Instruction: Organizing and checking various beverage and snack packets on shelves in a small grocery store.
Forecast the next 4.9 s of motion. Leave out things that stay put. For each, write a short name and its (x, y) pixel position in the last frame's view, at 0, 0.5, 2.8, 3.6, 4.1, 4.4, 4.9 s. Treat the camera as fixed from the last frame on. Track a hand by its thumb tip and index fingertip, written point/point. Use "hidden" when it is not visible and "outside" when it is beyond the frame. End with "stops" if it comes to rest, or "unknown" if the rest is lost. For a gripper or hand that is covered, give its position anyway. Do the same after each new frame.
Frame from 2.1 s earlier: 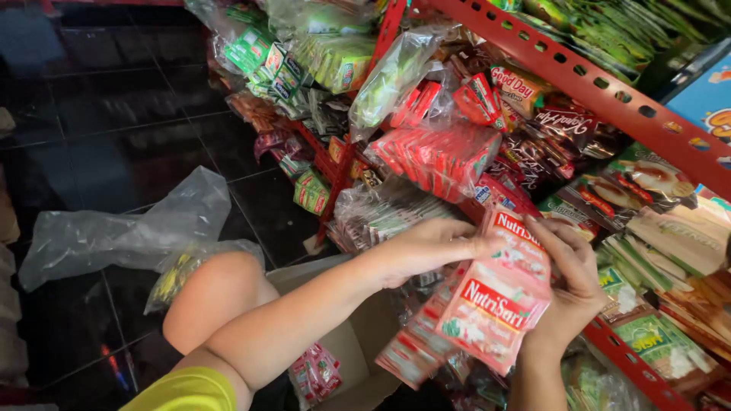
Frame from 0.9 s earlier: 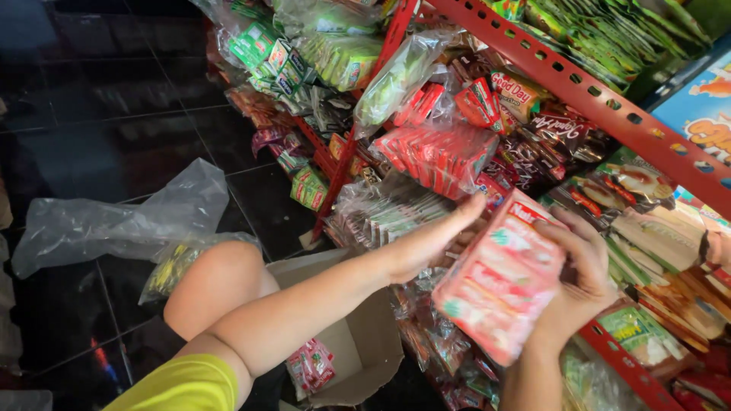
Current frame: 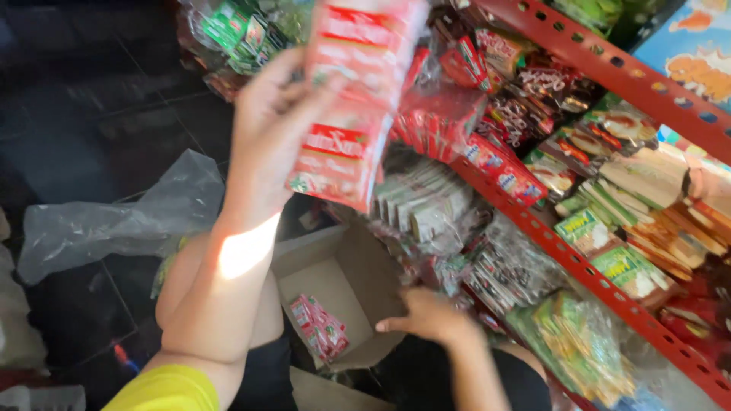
pink NutriSari sachet strip: (352, 100) (163, 23) (180, 73) (86, 49) (105, 53) (106, 50) (96, 53)
open cardboard box: (337, 299) (307, 274) (141, 198) stops
green NutriSari sachet strip: (298, 160) (298, 160) (298, 160) (292, 147) (275, 139) (280, 144) (240, 169)
left hand: (337, 84)/(337, 53) outside (162, 50)/(161, 42) (64, 37)/(73, 37) (89, 41)/(87, 44) (89, 39)/(86, 42) (77, 39)/(78, 40)
right hand: (383, 328)/(402, 293) (360, 302)/(377, 285) unknown

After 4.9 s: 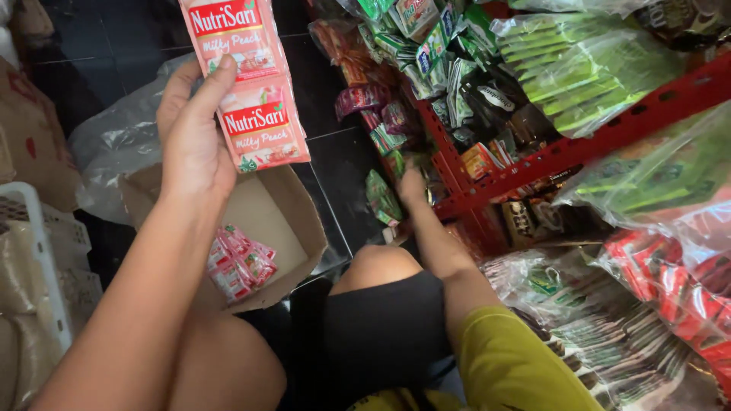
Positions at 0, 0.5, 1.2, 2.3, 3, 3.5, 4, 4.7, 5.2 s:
pink NutriSari sachet strip: (246, 80) (253, 75) (243, 73) (361, 226) (185, 135) (157, 147) (129, 125) (68, 172) (206, 227)
blue and gold Good Day sachet strip: hidden hidden (417, 172) (602, 112) (309, 129) (249, 129) (280, 122) (300, 170) (212, 177)
left hand: (223, 61)/(219, 52) (228, 57)/(222, 48) (222, 70)/(232, 47) (359, 178)/(415, 216) (163, 101)/(201, 94) (142, 102)/(176, 115) (101, 109)/(129, 62) (30, 145)/(99, 102) (227, 136)/(276, 136)
right hand: (399, 178)/(407, 160) (416, 171)/(427, 155) (412, 193)/(441, 177) (729, 156)/(710, 101) (526, 131)/(514, 101) (274, 217)/(278, 151) (330, 144)/(321, 152) (322, 136)/(310, 101) (168, 171)/(217, 7)

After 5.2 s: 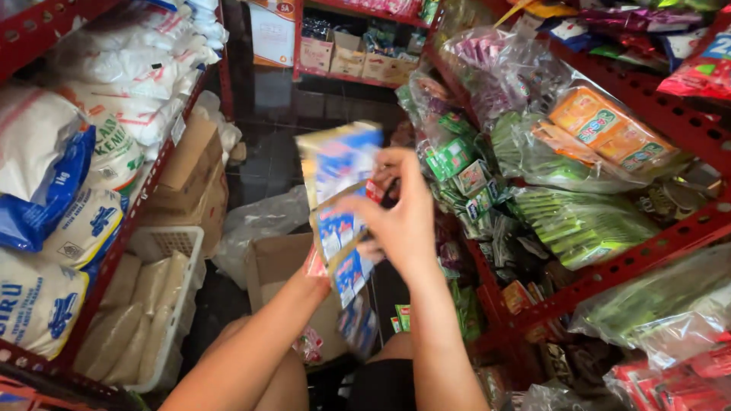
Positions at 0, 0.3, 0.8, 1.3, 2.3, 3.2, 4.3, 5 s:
pink NutriSari sachet strip: (316, 260) (322, 284) (324, 238) (325, 202) (370, 190) (394, 241) (391, 254) (391, 250)
blue and gold Good Day sachet strip: (343, 223) (354, 293) (355, 288) (338, 282) (342, 263) (353, 254) (341, 263) (338, 264)
left hand: (346, 212)/(372, 218) (375, 239)/(389, 256) (376, 240)/(391, 249) (347, 216)/(348, 222) (352, 222)/(355, 233) (383, 240)/(383, 261) (367, 242)/(379, 264) (366, 235)/(381, 264)
right hand: (347, 202)/(385, 155) (365, 222)/(371, 188) (375, 246)/(375, 233) (389, 261)/(388, 232) (386, 231)/(367, 201) (385, 190)/(382, 195) (385, 205)/(404, 212) (381, 212)/(396, 183)

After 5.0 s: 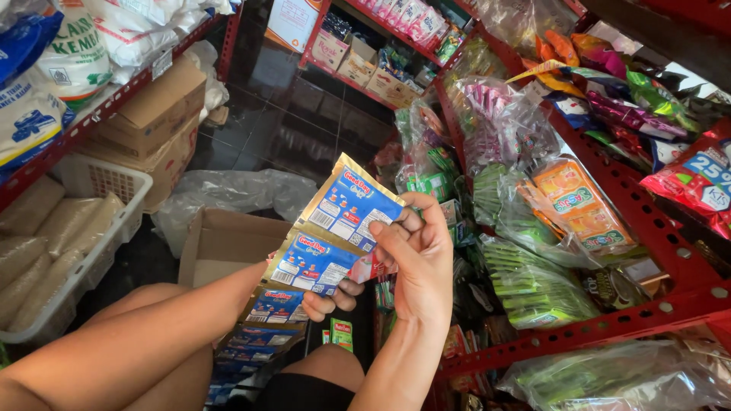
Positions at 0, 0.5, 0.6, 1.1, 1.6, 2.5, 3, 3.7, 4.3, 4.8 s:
pink NutriSari sachet strip: (365, 267) (365, 267) (365, 266) (367, 266) (369, 271) (371, 275) (371, 275) (368, 273) (370, 268) (355, 205)
left hand: (345, 243)/(351, 278) (343, 253)/(338, 284) (342, 251)/(338, 284) (344, 251)/(338, 285) (346, 251)/(346, 285) (350, 245)/(355, 279) (350, 244)/(352, 279) (351, 245)/(349, 280) (347, 245)/(350, 280) (329, 228)/(341, 248)
right hand: (375, 225)/(399, 200) (376, 225)/(401, 201) (375, 226)/(400, 201) (378, 222)/(398, 201) (389, 212)/(397, 205) (391, 212)/(402, 213) (390, 212)/(403, 217) (388, 216)/(402, 213) (390, 214)/(403, 208) (404, 218)/(421, 209)

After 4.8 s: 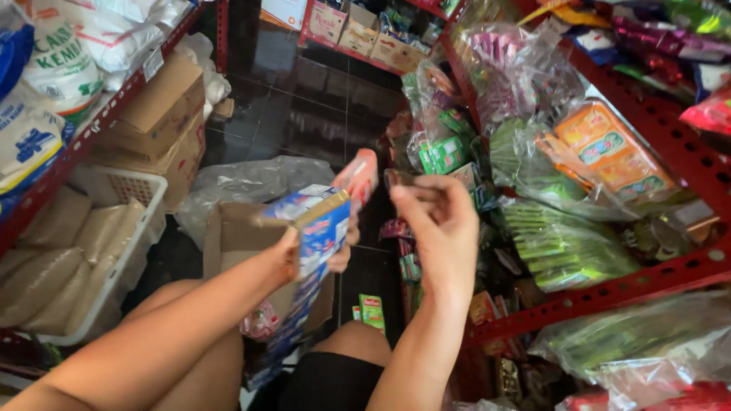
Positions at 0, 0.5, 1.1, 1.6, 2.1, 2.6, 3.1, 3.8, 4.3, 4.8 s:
pink NutriSari sachet strip: (356, 183) (343, 175) (339, 200) (315, 170) (335, 171) (340, 169) (340, 168) (341, 182) (263, 282) (263, 282)
blue and gold Good Day sachet strip: (311, 257) (338, 249) (353, 255) (352, 249) (368, 276) (380, 284) (380, 284) (361, 282) (386, 276) (391, 249)
left hand: (333, 210)/(348, 229) (317, 175)/(334, 190) (323, 177)/(321, 192) (294, 147)/(314, 153) (306, 150)/(320, 162) (293, 149)/(338, 162) (289, 149)/(332, 158) (326, 168)/(360, 176) (330, 229)/(306, 192) (377, 240)/(387, 220)
right hand: (406, 191)/(423, 179) (355, 211)/(370, 189) (365, 224)/(384, 212) (365, 190)/(387, 193) (365, 211)/(364, 193) (374, 207)/(370, 189) (372, 207)/(369, 189) (338, 217)/(354, 195) (412, 194)/(404, 195) (458, 192)/(448, 192)

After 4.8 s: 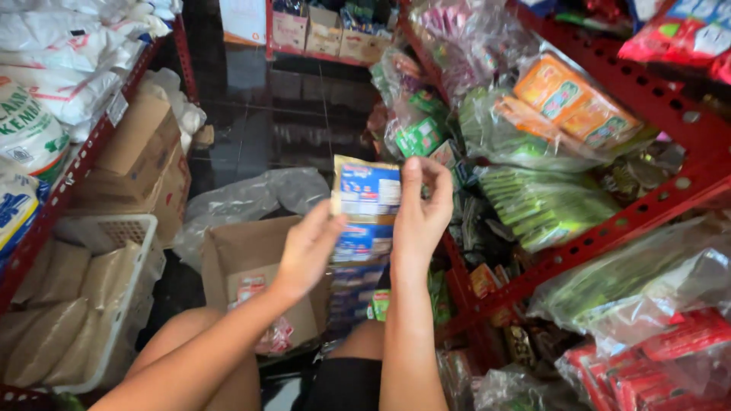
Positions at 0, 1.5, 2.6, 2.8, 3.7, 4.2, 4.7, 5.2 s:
blue and gold Good Day sachet strip: (363, 234) (326, 231) (332, 246) (360, 247) (329, 132) (322, 124) stops
left hand: (350, 228)/(356, 207) (301, 197)/(320, 195) (316, 204)/(319, 199) (335, 225)/(331, 240) (316, 134)/(314, 103) (298, 136)/(287, 101) (300, 142)/(283, 104) (300, 144)/(280, 107)
right hand: (413, 164)/(405, 167) (354, 185)/(351, 180) (380, 177)/(374, 192) (421, 168)/(411, 184) (430, 184)/(420, 169) (417, 181)/(401, 166) stops

